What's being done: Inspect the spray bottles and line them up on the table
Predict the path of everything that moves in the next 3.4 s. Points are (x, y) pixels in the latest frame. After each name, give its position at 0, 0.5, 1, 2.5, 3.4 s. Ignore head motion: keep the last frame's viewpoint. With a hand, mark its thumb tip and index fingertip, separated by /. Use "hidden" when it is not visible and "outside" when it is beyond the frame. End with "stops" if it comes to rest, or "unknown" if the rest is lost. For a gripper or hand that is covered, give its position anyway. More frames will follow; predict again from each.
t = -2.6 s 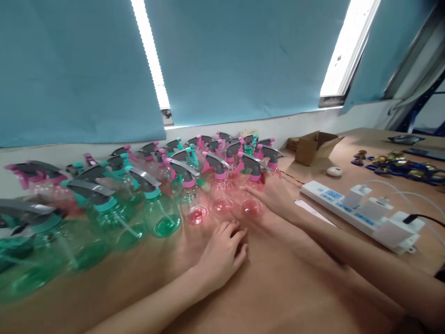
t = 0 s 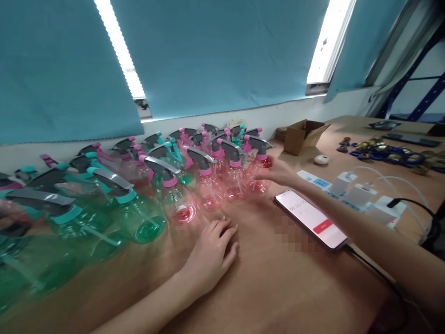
pink spray bottle with gray head: (259, 169) (273, 194) (215, 262) (157, 274) (157, 274)
left hand: (234, 243)/(241, 229) (235, 242)/(237, 224) (225, 301)/(206, 237) (160, 333)/(164, 283) (160, 331)/(165, 284)
right hand: (253, 176)/(255, 160) (264, 206)/(267, 182) (197, 310)/(198, 262) (150, 265)/(121, 255) (151, 260)/(124, 245)

